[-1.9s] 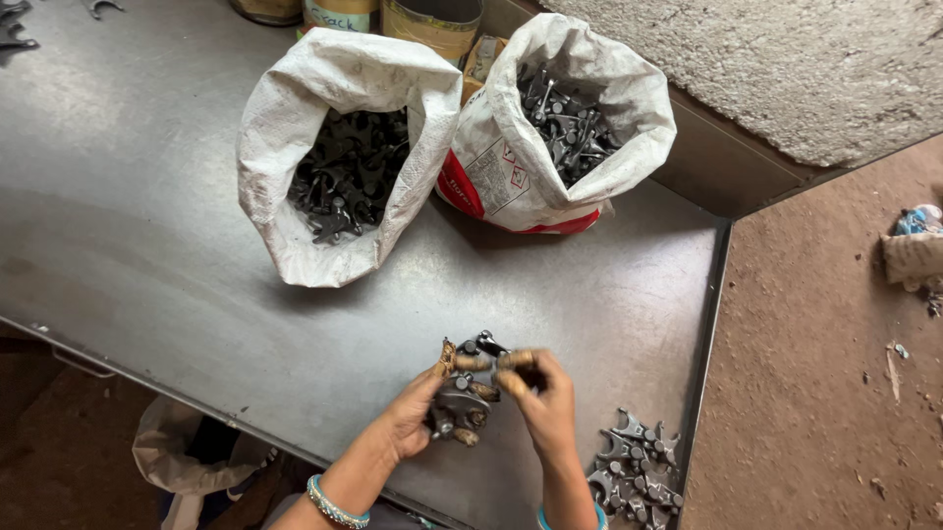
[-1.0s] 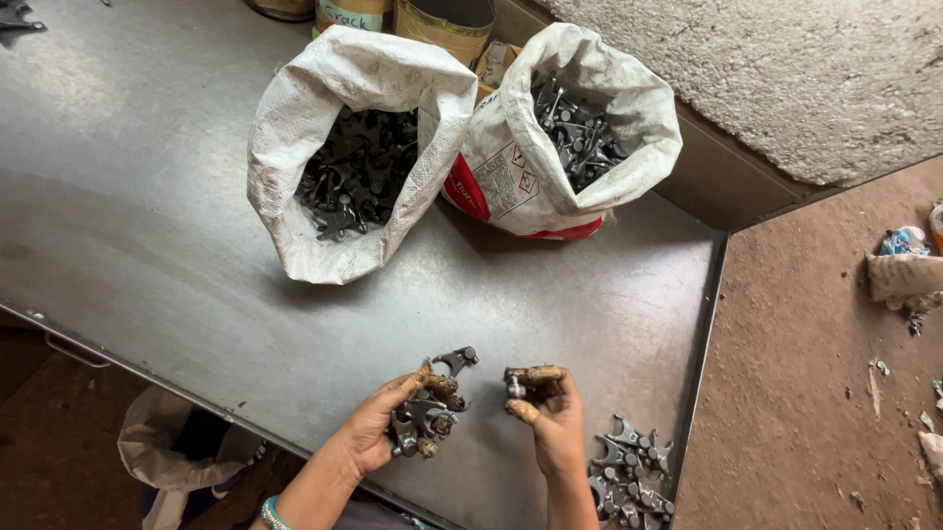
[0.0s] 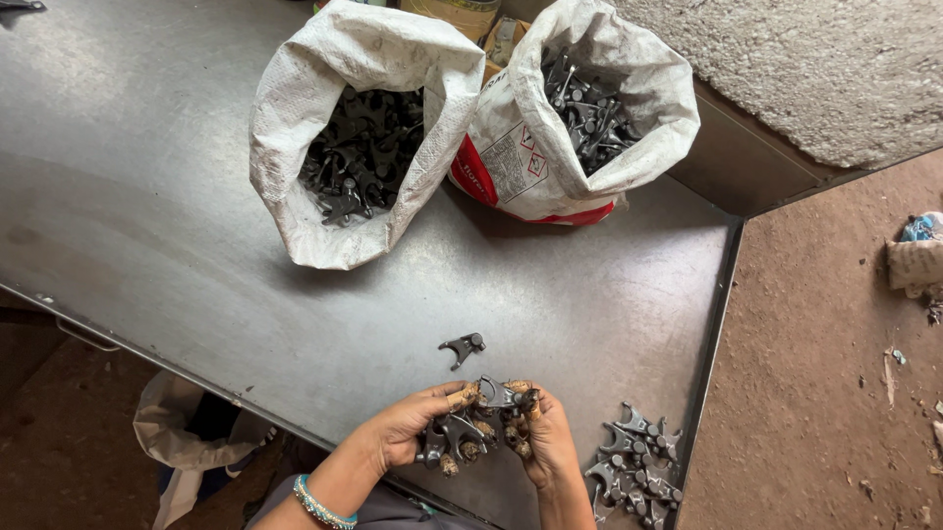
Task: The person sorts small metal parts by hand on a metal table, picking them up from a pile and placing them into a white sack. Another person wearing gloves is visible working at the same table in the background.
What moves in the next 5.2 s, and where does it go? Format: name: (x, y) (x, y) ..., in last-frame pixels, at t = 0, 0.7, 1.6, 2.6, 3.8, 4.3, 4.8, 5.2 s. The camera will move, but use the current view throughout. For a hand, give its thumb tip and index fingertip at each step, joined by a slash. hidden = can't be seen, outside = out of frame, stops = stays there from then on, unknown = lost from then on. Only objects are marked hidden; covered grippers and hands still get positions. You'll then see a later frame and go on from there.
bunch of metal forks: (454, 437) (449, 424) (421, 404) (414, 371) hidden hidden hidden hidden
small metal fork: (463, 349) (463, 349) (504, 360) hidden hidden hidden hidden hidden
left hand: (473, 389)/(490, 382) (461, 372)/(482, 377) (428, 357)/(459, 361) (407, 320)/(444, 320) (114, 329)/(103, 325) (171, 316)/(171, 312) (218, 305)/(188, 299) (399, 355)/(384, 333)
right hand: (522, 389)/(509, 381) (509, 396)/(504, 387) (525, 366)/(532, 338) (492, 364)/(477, 348) (459, 353)/(441, 353) (455, 358)/(439, 356) (471, 352)/(452, 348) (471, 339)/(450, 341)

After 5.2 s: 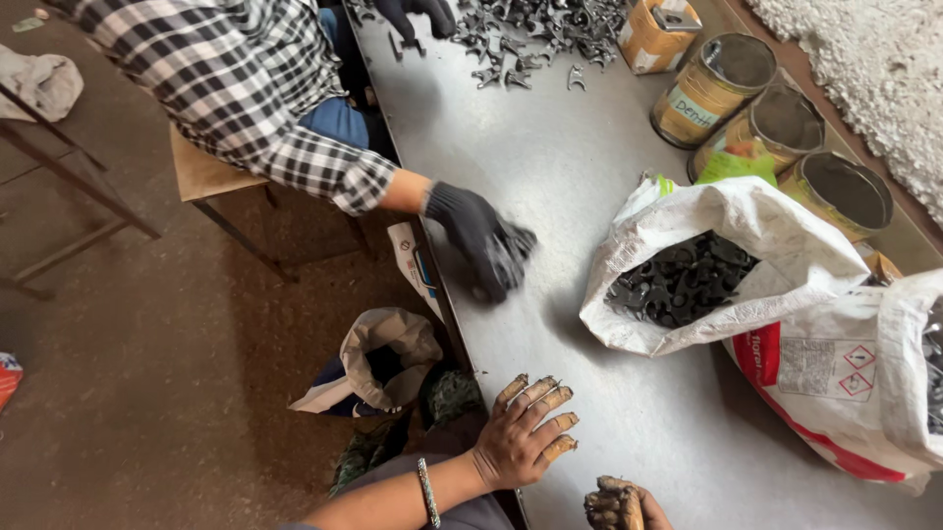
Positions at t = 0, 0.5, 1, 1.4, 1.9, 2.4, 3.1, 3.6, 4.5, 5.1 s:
left hand: (572, 437)/(572, 410) (572, 435)/(576, 414) (578, 434)/(582, 410) (569, 422)/(558, 362) (547, 370)/(574, 320) (491, 476)/(548, 369) (603, 503)/(635, 421) outside (587, 437)/(590, 387) (612, 499)/(613, 488)
right hand: (625, 477)/(603, 463) (616, 449)/(595, 449) (607, 444)/(588, 441) (637, 484)/(653, 467) (551, 412)/(580, 379) outside/(618, 517) outside outside outside outside

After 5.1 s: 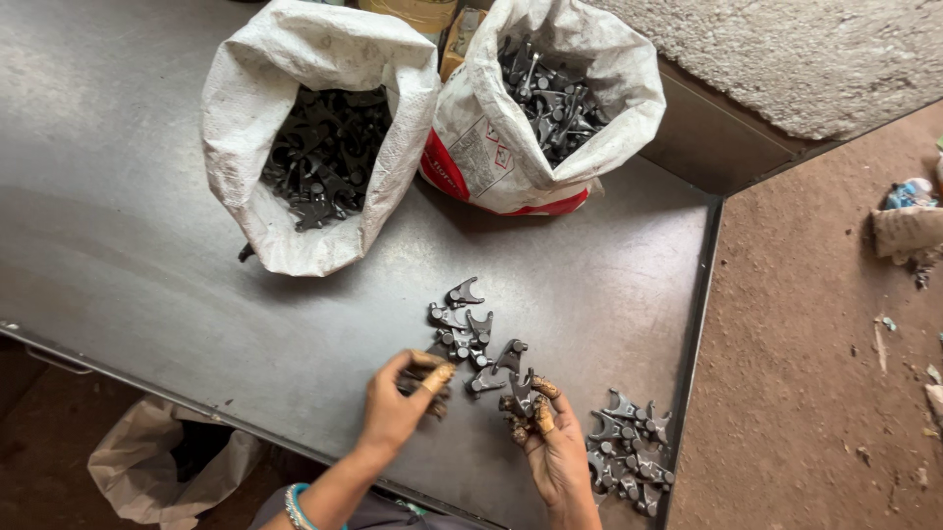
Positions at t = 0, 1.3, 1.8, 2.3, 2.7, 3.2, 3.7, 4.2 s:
small metal fork: (510, 356) (508, 368) (496, 406) (513, 387) (525, 388) (502, 401) (500, 401) (520, 395)
bunch of metal forks: (417, 383) (446, 414) (392, 376) (417, 397) (411, 404) (394, 402) (388, 401) (400, 404)
left hand: (450, 369)/(450, 357) (447, 361)/(481, 375) (384, 329)/(421, 333) (419, 355)/(453, 358) (412, 361)/(450, 361) (400, 359)/(434, 360) (392, 356)/(427, 361) (402, 361)/(437, 363)
right hand: (539, 401)/(535, 380) (509, 383)/(509, 360) (505, 428)/(511, 389) (538, 393)/(535, 369) (517, 414)/(518, 398) (515, 428)/(536, 405) (506, 416)/(530, 402) (540, 404)/(529, 383)

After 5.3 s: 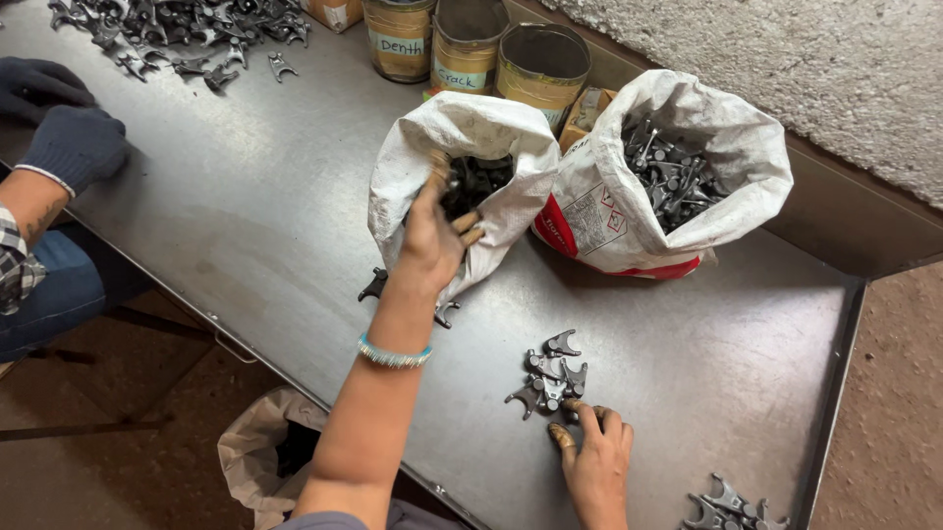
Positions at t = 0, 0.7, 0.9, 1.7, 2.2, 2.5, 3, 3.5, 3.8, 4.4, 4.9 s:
small metal fork: (443, 312) (443, 312) (443, 312) (443, 312) (469, 353) (529, 392) hidden hidden hidden hidden hidden
small metal fork: (374, 286) (402, 312) (409, 319) (412, 335) (441, 366) hidden hidden hidden hidden hidden hidden
small metal fork: (569, 412) (566, 430) (567, 455) (563, 454) (566, 458) (597, 462) (587, 462) hidden hidden hidden hidden
small metal fork: hidden hidden hidden hidden hidden hidden hidden (580, 454) (592, 464) (597, 465) (593, 480)
bunch of metal forks: hidden hidden hidden hidden hidden hidden hidden hidden hidden (506, 441) (520, 427)
left hand: (435, 165)/(448, 167) (421, 338)/(402, 268) (434, 358)/(427, 294) (464, 266)/(449, 239) (450, 376)/(468, 290) (511, 428)/(526, 338) (549, 452)/(549, 440) (517, 437)/(543, 403) (533, 451)/(570, 421) (503, 460)/(493, 427) (549, 430)/(527, 416)
right hand: (559, 433)/(572, 404) (556, 445)/(572, 436) (558, 475)/(576, 466) (550, 472)/(568, 456) (553, 473)/(576, 469) (611, 463)/(615, 460) (610, 464)/(605, 463) (589, 480)/(592, 462) (583, 499)/(602, 481) (614, 481)/(624, 467) (620, 466)/(600, 462)

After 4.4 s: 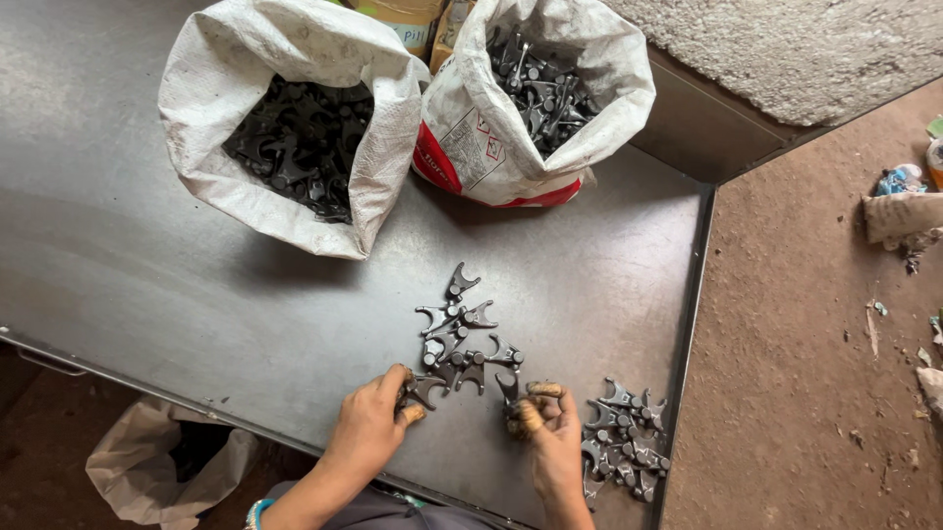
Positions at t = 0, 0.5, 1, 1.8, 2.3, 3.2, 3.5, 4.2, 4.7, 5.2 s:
bunch of metal forks: (420, 390) (431, 375) (421, 395) (436, 406) (387, 390) (419, 395) (393, 402) (434, 403) hidden hidden
small metal fork: hidden hidden hidden hidden (488, 399) (460, 360) hidden hidden hidden hidden
left hand: (420, 409)/(405, 380) (461, 371)/(438, 362) (423, 354)/(435, 356) (436, 359)/(470, 370) (392, 365)/(416, 348) (414, 357)/(435, 349) (401, 371)/(413, 360) (419, 352)/(461, 362) (320, 158)/(279, 102) (323, 274)/(254, 177)
right hand: (526, 403)/(534, 388) (531, 388)/(513, 388) (517, 371)/(536, 355) (490, 371)/(492, 347) (487, 422)/(502, 390) (474, 375)/(472, 346) (490, 382)/(502, 362) (478, 367)/(482, 350) (449, 375)/(468, 341) (454, 368)/(469, 337)

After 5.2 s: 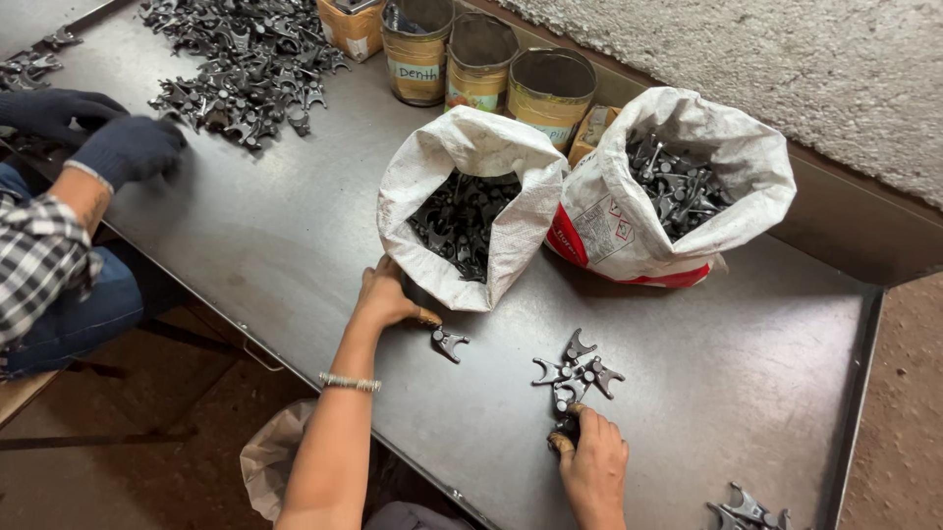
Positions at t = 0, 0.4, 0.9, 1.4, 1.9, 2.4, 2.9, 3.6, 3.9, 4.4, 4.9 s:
small metal fork: (448, 343) (475, 404) hidden hidden hidden hidden hidden hidden hidden hidden hidden
small metal fork: (566, 428) (571, 431) (609, 464) (585, 462) (551, 453) hidden hidden hidden hidden hidden hidden
small metal fork: hidden hidden hidden hidden hidden (564, 438) (595, 462) hidden hidden hidden hidden
bunch of metal forks: hidden hidden hidden hidden hidden (515, 458) (553, 457) (509, 407) (533, 434) (549, 472) (509, 441)
left hand: (452, 324)/(414, 238) (503, 399)/(508, 331) (572, 438)/(561, 411) (573, 464)/(567, 452) (532, 404)/(544, 424) (519, 471)/(506, 419) (563, 416)/(571, 433) (540, 413)/(530, 369) (564, 433)/(563, 405) (553, 427)/(579, 436) (514, 401)/(536, 398)
right hand: (556, 438)/(575, 409) (558, 438)/(571, 415) (618, 472)/(625, 441) (597, 474)/(609, 444) (564, 460)/(575, 439) (561, 455)/(576, 445) (616, 449)/(603, 441) (601, 476)/(614, 452) (612, 460)/(626, 451) (601, 438)/(601, 430) (585, 439)/(604, 418)

